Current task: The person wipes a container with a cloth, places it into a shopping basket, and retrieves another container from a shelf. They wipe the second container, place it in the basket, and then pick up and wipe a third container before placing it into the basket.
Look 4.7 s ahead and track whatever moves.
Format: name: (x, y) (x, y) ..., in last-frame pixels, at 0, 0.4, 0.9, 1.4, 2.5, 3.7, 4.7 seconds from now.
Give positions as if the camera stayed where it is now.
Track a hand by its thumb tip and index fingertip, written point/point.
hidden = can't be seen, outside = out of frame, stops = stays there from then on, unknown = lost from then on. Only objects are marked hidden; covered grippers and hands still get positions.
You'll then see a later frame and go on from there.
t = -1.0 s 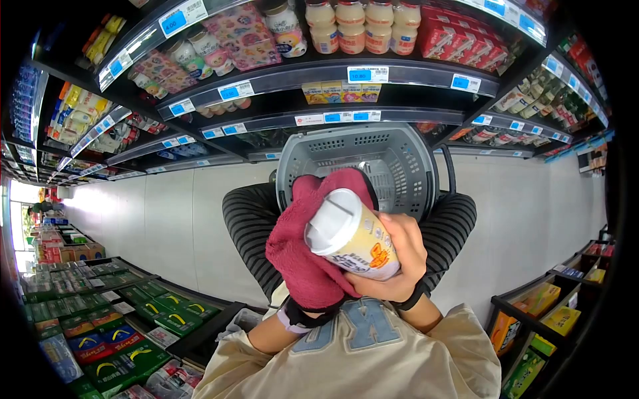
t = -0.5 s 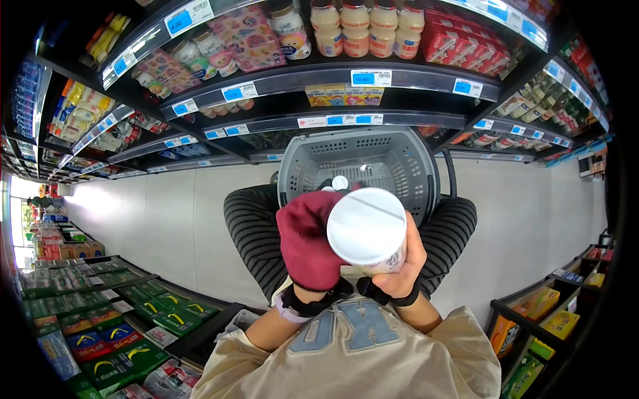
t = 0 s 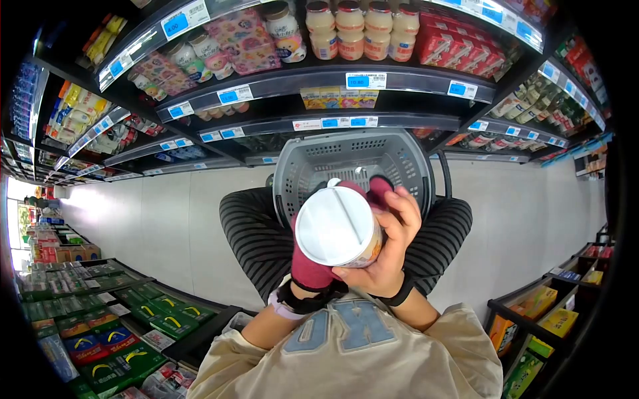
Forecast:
cream drink cup with white lid: (339, 227) (312, 234) (247, 196) (108, 0) outside stops
dark pink cloth: (312, 261) (275, 226) (246, 213) (243, 211) (248, 209) (300, 225) (352, 239)
left hand: (350, 228)/(345, 196) (285, 200)/(300, 183) (273, 207)/(256, 200) (253, 197)/(243, 200) (261, 197)/(250, 197) (325, 246)/(326, 258) (382, 322)/(378, 315)
right hand: (324, 261)/(371, 208) (309, 260)/(308, 195) (256, 213)/(215, 165) (96, 19)/outside outside (110, 318)/(71, 317) (162, 365)/(131, 375)

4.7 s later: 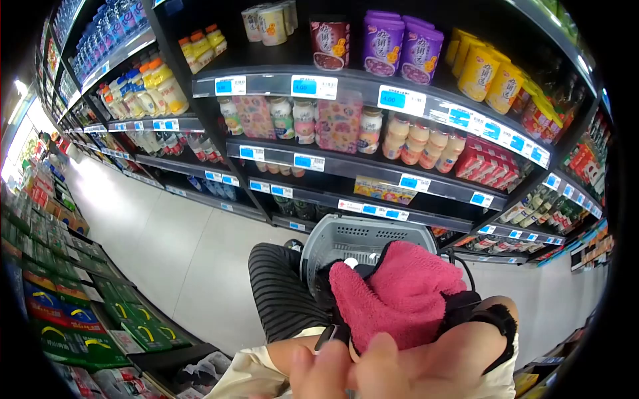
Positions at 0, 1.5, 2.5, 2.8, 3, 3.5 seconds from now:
dark pink cloth: (397, 294) (293, 278) (250, 277) (265, 271) (296, 264) (361, 272)
second cream drink cup with white lid: (331, 283) (331, 283) (329, 285) (342, 271) (358, 262) (389, 286)
left hand: (411, 356)/(406, 353) (318, 279)/(301, 261) (252, 287)/(230, 277) (274, 282)/(255, 263) (313, 275)/(301, 251) (386, 282)/(385, 262)
right hand: (303, 355)/(268, 367) (390, 284)/(393, 281) (331, 292)/(332, 279) (349, 281)/(347, 263) (371, 278)/(374, 251) (366, 311)/(399, 280)

